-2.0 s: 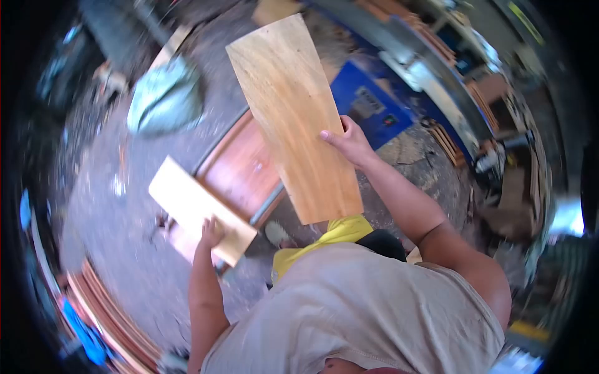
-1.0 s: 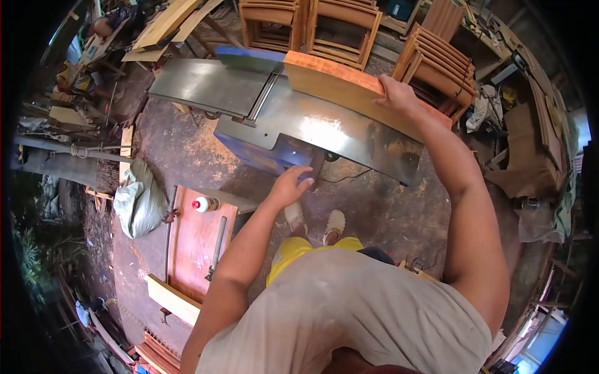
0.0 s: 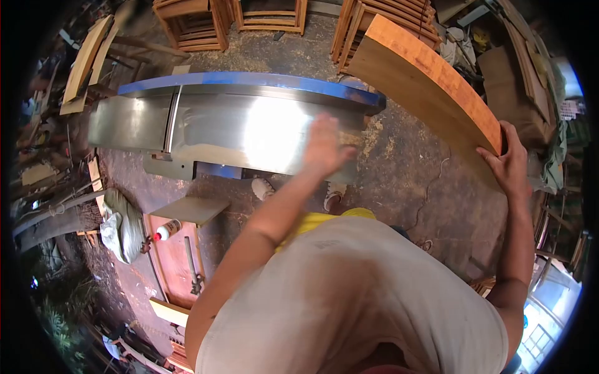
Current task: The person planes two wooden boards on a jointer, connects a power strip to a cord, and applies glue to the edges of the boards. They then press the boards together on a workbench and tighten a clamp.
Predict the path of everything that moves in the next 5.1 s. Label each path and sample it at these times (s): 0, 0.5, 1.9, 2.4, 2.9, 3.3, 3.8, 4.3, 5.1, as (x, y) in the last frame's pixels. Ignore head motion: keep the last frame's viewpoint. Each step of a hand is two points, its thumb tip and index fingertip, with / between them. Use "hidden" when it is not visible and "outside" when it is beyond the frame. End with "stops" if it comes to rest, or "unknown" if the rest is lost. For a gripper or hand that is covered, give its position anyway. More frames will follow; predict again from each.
wide wooden board with orange edge: (432, 92) (362, 96) (263, 91) (255, 85) (255, 83) (265, 88) (280, 95) (260, 86) (293, 94)
left hand: (350, 148)/(332, 119) (314, 145)/(304, 125) (222, 173)/(222, 175) (224, 169)/(219, 178) (228, 170)/(223, 173) (226, 171)/(220, 180) (253, 206)/(251, 212) (301, 208)/(301, 207) (409, 140)/(405, 139)
right hand: (482, 149)/(498, 123) (417, 131)/(422, 96) (272, 106)/(240, 72) (276, 106)/(246, 69) (278, 107)/(249, 70) (277, 108)/(257, 71) (274, 94)/(259, 74) (299, 108)/(290, 51) (455, 142)/(457, 135)

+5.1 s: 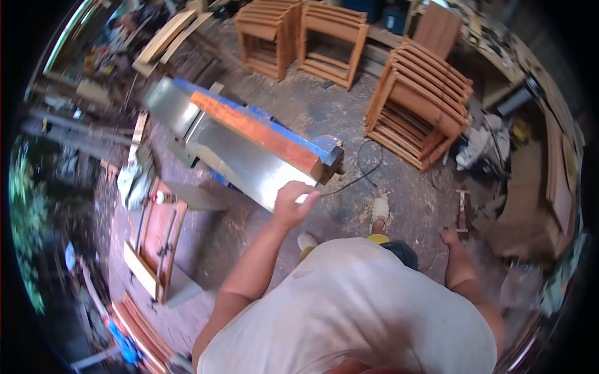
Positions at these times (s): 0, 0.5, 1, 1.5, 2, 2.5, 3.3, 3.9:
black power cord with plug: (367, 173) (367, 173) (367, 173) (363, 174) (333, 185) (300, 297) (188, 326) (192, 304)
left hand: (316, 194)/(314, 192) (356, 135)/(347, 127) (354, 148)/(340, 147) (346, 145)/(332, 145) (360, 144)/(345, 135) (332, 277)/(321, 267) (275, 344)/(273, 343) (275, 319)/(283, 319)
right hand: (439, 232)/(445, 226) (393, 177)/(393, 173) (375, 192)/(376, 189) (363, 188)/(365, 187) (358, 237)/(357, 240) (318, 291)/(315, 293) (173, 304)/(173, 303) (169, 286)/(170, 285)

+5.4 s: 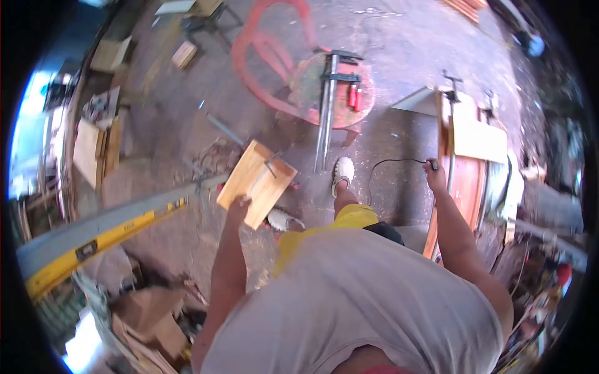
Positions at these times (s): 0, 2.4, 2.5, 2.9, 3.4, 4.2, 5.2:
wooden panel with pipe clamps attached: (256, 184) hidden (248, 191) (242, 205) (248, 229) (229, 296) (135, 309)

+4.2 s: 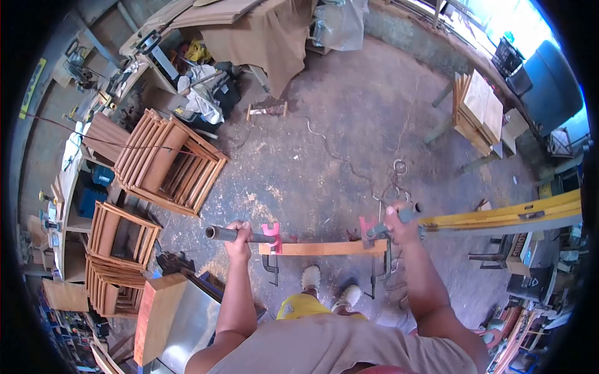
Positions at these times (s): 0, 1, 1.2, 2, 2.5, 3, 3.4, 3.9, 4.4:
wooden panel with pipe clamps attached: (323, 248) (321, 44) (326, 38) (321, 40) (324, 52) (324, 52) hidden hidden hidden
left hand: (247, 223)/(242, 234) outside/(267, 4) (287, 0)/(285, 4) (287, 8)/(288, 11) (288, 53)/(286, 57) (327, 52)/(328, 55) (374, 156)/(371, 155) (436, 298)/(442, 295) (480, 320)/(477, 321)
right hand: (388, 208)/(391, 217) outside outside outside/(315, 0) (401, 52)/(407, 55) (362, 192)/(363, 208) (310, 301)/(308, 310) outside outside

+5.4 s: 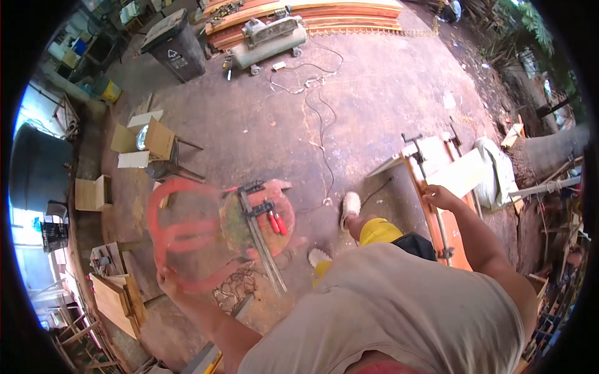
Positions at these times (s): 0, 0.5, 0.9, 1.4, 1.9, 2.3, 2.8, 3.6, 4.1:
black power cord with plug: (376, 192) (376, 192) (376, 192) (376, 192) (376, 192) (376, 192) (376, 192) (365, 193) (359, 190)
red plastic chair: (239, 227) (304, 177) stops
white power strip: (278, 66) (278, 66) (278, 66) (278, 66) (287, 68) (326, 84) (365, 132) (347, 141) (350, 137)
left hand: (165, 267)/(163, 263) (213, 196)/(211, 195) (260, 92)/(254, 94) (282, 67)/(276, 63) (285, 72)/(284, 67) (323, 86)/(324, 82) (358, 137)/(364, 129) (344, 140)/(343, 142) (344, 135)/(345, 141)
right hand: (424, 198)/(424, 191) (389, 97)/(388, 96) (366, 86)/(366, 89) (304, 87)/(306, 89) (305, 105)/(309, 107) (328, 102)/(333, 107) (372, 134)/(367, 141) (356, 187)/(360, 192) (355, 181)/(356, 184)

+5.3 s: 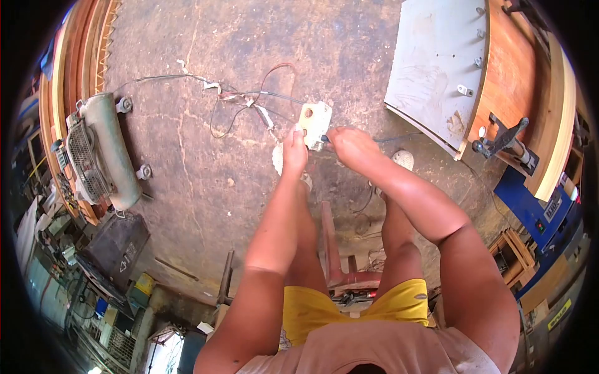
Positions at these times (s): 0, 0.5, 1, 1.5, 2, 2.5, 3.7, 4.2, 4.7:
wide wooden board with orange edge: hidden hidden hidden (543, 284) (543, 284) (543, 284) (552, 277) stops
black power cord with plug: (379, 140) (382, 126) (479, 171) stops
white power strip: (314, 124) (315, 114) (330, 118) stops
left hand: (296, 127)/(305, 126) (305, 127)/(299, 117) (281, 218)/(275, 199) (475, 289)/(481, 269) (538, 280)/(543, 265) (548, 294)/(550, 284) (551, 293)/(554, 276) (544, 248)/(542, 243) (544, 242)/(542, 227)
right hand: (335, 143)/(335, 140) (336, 126)/(334, 124) (412, 184)/(409, 181) (452, 312)/(454, 307) (481, 321)/(482, 317) (536, 313)/(539, 313) (543, 298)/(552, 297) stops

